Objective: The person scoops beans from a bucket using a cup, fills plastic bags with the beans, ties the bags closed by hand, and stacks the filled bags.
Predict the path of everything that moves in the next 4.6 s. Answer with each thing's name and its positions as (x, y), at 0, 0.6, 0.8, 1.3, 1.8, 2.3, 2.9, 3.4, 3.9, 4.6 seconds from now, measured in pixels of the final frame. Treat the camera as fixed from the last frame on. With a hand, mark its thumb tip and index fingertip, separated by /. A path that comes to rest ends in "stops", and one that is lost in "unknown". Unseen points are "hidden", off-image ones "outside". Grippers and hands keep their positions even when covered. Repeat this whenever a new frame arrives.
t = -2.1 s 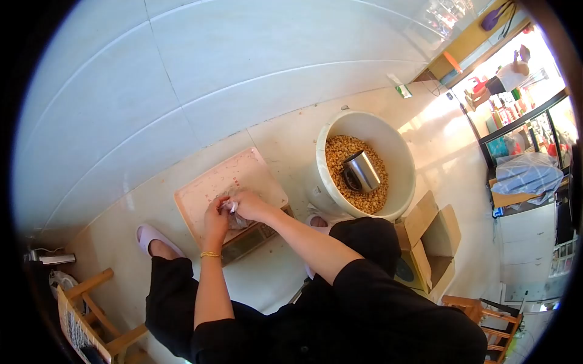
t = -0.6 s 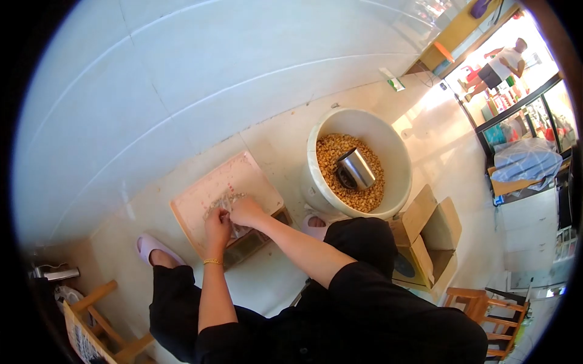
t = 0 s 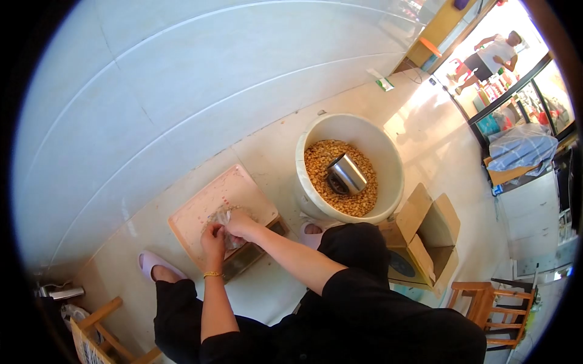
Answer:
clear bag filled with beans: (228, 229) (232, 229) (229, 228) (231, 223) (240, 184) (440, 221) (416, 233) (414, 234) hidden hidden
left hand: (222, 230)/(221, 228) (214, 231)/(212, 227) (211, 214)/(207, 202) (175, 246)/(174, 236) (160, 244)/(159, 236) (173, 254)/(173, 247) (181, 252)/(181, 244) (191, 248)/(190, 239) (192, 253)/(190, 243) (184, 281)/(182, 270)
right hand: (225, 227)/(226, 229) (225, 219)/(222, 213) (231, 230)/(224, 216) (212, 235)/(214, 228) (258, 177)/(253, 160) (457, 213)/(455, 207) (417, 236)/(420, 233) (419, 226)/(420, 222) (427, 235)/(429, 226) (399, 250)/(408, 238)

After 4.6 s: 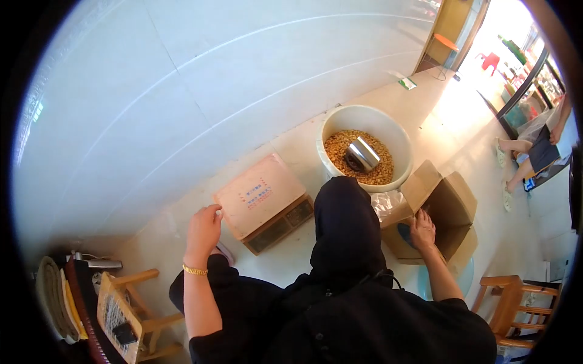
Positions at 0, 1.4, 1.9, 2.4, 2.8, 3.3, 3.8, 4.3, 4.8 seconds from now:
left hand: (219, 216)/(219, 208) (247, 201)/(247, 192) (237, 210)/(236, 202) (242, 208)/(241, 199) (239, 211)/(238, 202) (242, 213)/(241, 203) (240, 216)/(239, 206) (241, 218)/(242, 206) (239, 227)/(239, 217)
right hand: (409, 218)/(419, 209) (440, 208)/(445, 202) (435, 208)/(434, 216) (414, 239)/(423, 241) (394, 237)/(401, 228) (365, 217)/(366, 212) (356, 243)/(356, 242) (383, 276)/(384, 266) (387, 306)/(389, 301)

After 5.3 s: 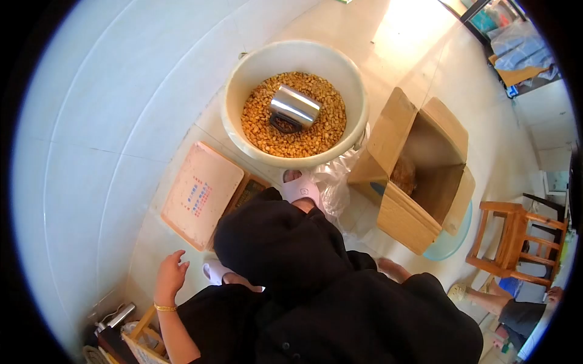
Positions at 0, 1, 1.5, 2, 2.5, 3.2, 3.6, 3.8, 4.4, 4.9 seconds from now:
clear plastic bag with smiley print: hidden hidden hidden hidden hidden hidden (330, 188) (330, 188) (345, 193) (332, 195)
left hand: (187, 264)/(183, 253) (140, 314)/(133, 305) outside outside outside (243, 356)/(246, 358) (240, 354)/(246, 355) (239, 355)/(245, 356) (237, 351)/(245, 354) (235, 349)/(245, 353)
right hand: (369, 265)/(367, 265) (362, 246)/(367, 230) (348, 231)/(350, 216) (344, 227)/(345, 213) (341, 227)/(341, 214) (361, 239)/(361, 230) (353, 233)/(351, 225) (335, 216)/(334, 206) (358, 209)/(355, 208) (334, 213)/(343, 205)

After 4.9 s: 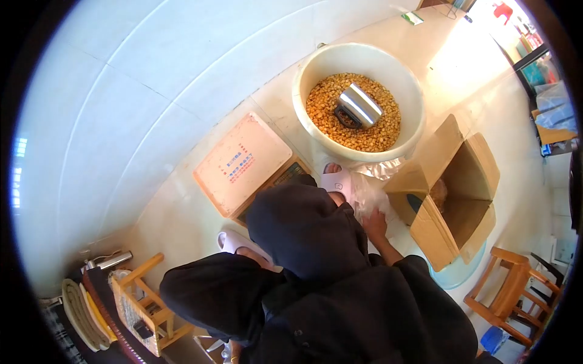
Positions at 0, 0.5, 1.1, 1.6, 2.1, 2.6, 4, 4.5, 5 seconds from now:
clear plastic bag with smiley print: (368, 198) (367, 194) (369, 206) (229, 201) (183, 217) (194, 196) (210, 199) (209, 192) (213, 204)
left hand: (226, 324)/(233, 331) (224, 324)/(233, 333) (223, 322)/(234, 332) (156, 346)/(151, 344) (174, 200)/(183, 197) (179, 188)/(189, 190) (197, 201)/(195, 202) (197, 200)/(194, 195) (190, 200)/(194, 198)
right hand: (365, 216)/(374, 211) (369, 190)/(375, 184) (378, 216)/(374, 214) (265, 246)/(272, 234) (147, 162)/(147, 144) (187, 167)/(189, 170) (191, 179)/(196, 185) (191, 184)/(198, 185) (180, 184)/(193, 190)

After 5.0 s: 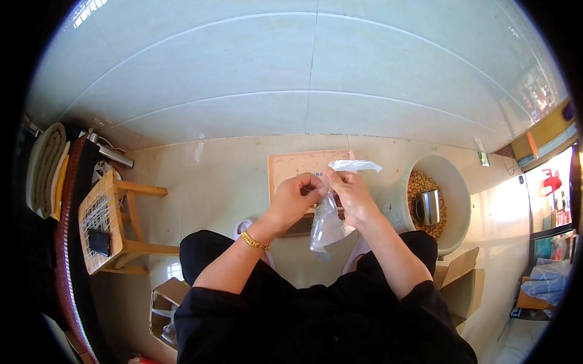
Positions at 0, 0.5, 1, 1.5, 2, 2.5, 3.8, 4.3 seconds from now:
clear plastic bag with smiley print: (333, 207) (318, 169) (327, 201) (326, 192) (327, 193) (329, 194) (320, 140) (325, 136)
left hand: (324, 190)/(321, 190) (280, 162)/(284, 162) (305, 202)/(309, 186) (301, 182)/(305, 171) (298, 182)/(304, 170) (300, 181)/(306, 170) (260, 153)/(262, 147) (279, 159)/(272, 153)
right hand: (325, 171)/(327, 184) (359, 161)/(360, 167) (327, 186)/(333, 186) (448, 304)/(282, 350) (418, 274)/(290, 336) (413, 268)/(294, 331) (369, 175)/(364, 161) (364, 170)/(361, 149)

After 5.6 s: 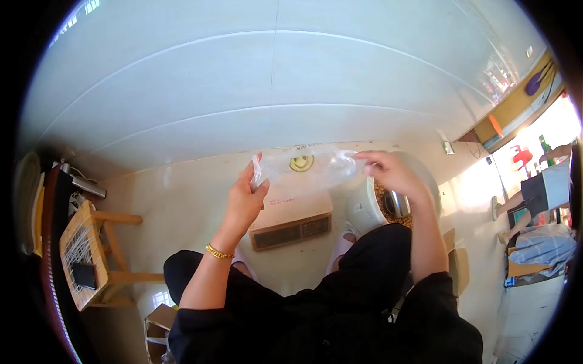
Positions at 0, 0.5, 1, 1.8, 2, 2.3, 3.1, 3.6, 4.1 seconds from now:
clear plastic bag with smiley print: (303, 169) (302, 169) (305, 176) (299, 175) (306, 171) (311, 169) (304, 177) (306, 173) (297, 180)
steel cup with black handle: (394, 202) (397, 196) (394, 193) (407, 192) (397, 196) (391, 196) (400, 197) (406, 207) (415, 210)
left hand: (267, 185)/(260, 158) (277, 189)/(270, 160) (288, 191)/(283, 162) (293, 192)/(287, 167) stops
right hand: (368, 169)/(359, 158) (384, 204)/(387, 206) (387, 200)/(395, 203) (397, 203)/(405, 203) (387, 203)/(394, 206) (382, 200)/(387, 203) (408, 203)/(401, 213) (405, 211)/(410, 216) (411, 212)/(415, 213)

